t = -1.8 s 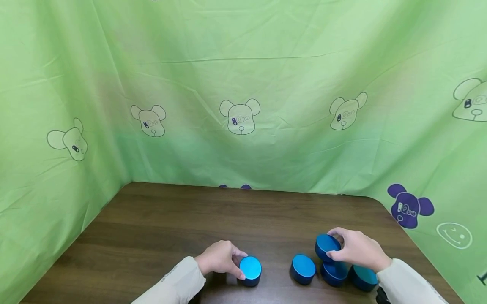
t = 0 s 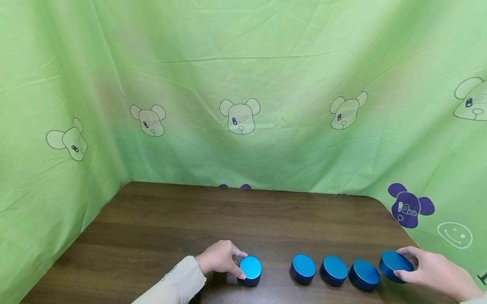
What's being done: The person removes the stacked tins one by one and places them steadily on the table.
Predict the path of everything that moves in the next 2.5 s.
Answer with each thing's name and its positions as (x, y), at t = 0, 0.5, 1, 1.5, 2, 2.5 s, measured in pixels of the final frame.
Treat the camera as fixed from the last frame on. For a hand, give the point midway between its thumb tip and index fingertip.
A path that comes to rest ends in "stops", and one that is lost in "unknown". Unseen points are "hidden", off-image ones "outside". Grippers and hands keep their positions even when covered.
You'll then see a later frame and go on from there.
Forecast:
round blue tin: (396, 266) (396, 270) (397, 274) (398, 278) stops
round blue tin: (250, 270) (250, 271) (250, 271) (251, 272) (256, 268) (264, 269)
left hand: (259, 268) (259, 268) (259, 269) (260, 269) (265, 266) (275, 269)

